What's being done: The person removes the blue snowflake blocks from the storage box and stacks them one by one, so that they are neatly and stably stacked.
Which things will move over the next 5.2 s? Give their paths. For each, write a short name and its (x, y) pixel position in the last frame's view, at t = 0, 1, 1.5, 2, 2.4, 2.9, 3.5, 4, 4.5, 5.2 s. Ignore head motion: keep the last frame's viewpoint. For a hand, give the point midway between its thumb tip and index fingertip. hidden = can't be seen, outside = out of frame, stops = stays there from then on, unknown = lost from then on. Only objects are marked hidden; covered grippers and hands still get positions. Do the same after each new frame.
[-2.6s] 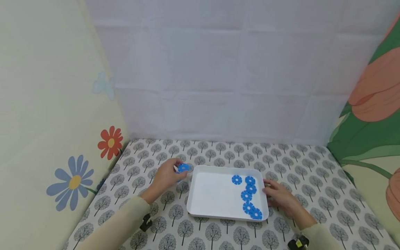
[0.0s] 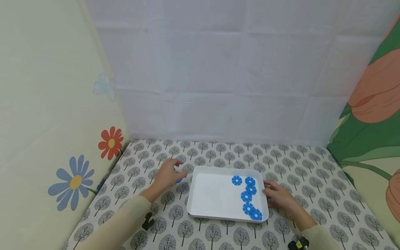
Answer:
left hand: (173, 167) (203, 171) (213, 173) (218, 178) (220, 179) (222, 181) (223, 181) (224, 183) stops

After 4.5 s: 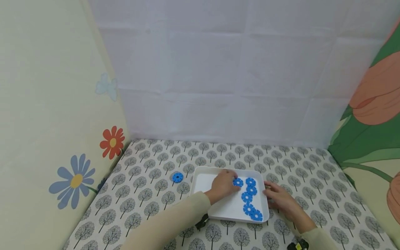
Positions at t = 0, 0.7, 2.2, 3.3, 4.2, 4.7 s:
blue snowflake block: (238, 183) (239, 184) (220, 176) (193, 172) (180, 174) (177, 176)
left hand: (225, 182) (225, 185) (208, 177) (182, 173) (168, 175) (165, 176)

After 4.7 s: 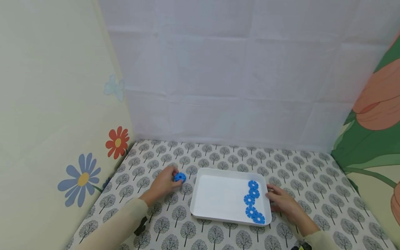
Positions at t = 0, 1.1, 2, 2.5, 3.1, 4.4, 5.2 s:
left hand: (168, 177) (171, 168) (199, 170) (208, 173) (216, 175) (229, 185) (234, 195)

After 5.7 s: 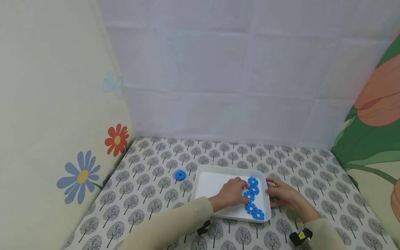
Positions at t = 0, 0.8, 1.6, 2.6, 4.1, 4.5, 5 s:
blue snowflake block: (249, 196) (249, 196) (249, 196) (249, 196) (225, 179) (213, 174) (197, 172)
left hand: (236, 194) (236, 197) (237, 197) (236, 198) (212, 180) (201, 175) (186, 173)

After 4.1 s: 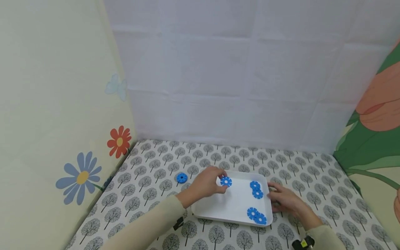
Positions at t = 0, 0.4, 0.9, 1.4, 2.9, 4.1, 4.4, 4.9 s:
blue snowflake block: (226, 182) (214, 177) (198, 175) (187, 173) (181, 176) stops
left hand: (214, 182) (202, 178) (187, 175) (177, 175) (170, 176) (180, 167) (195, 171) (208, 175)

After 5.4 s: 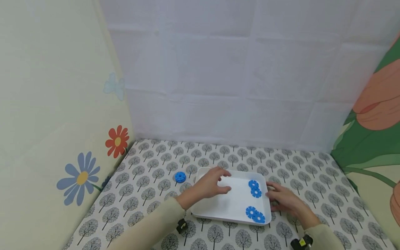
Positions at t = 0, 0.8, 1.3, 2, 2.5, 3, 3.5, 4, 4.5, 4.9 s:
left hand: (218, 181) (231, 194) (235, 201) (239, 209) (240, 211) (240, 213) (239, 212) (239, 213) (239, 212) (239, 209)

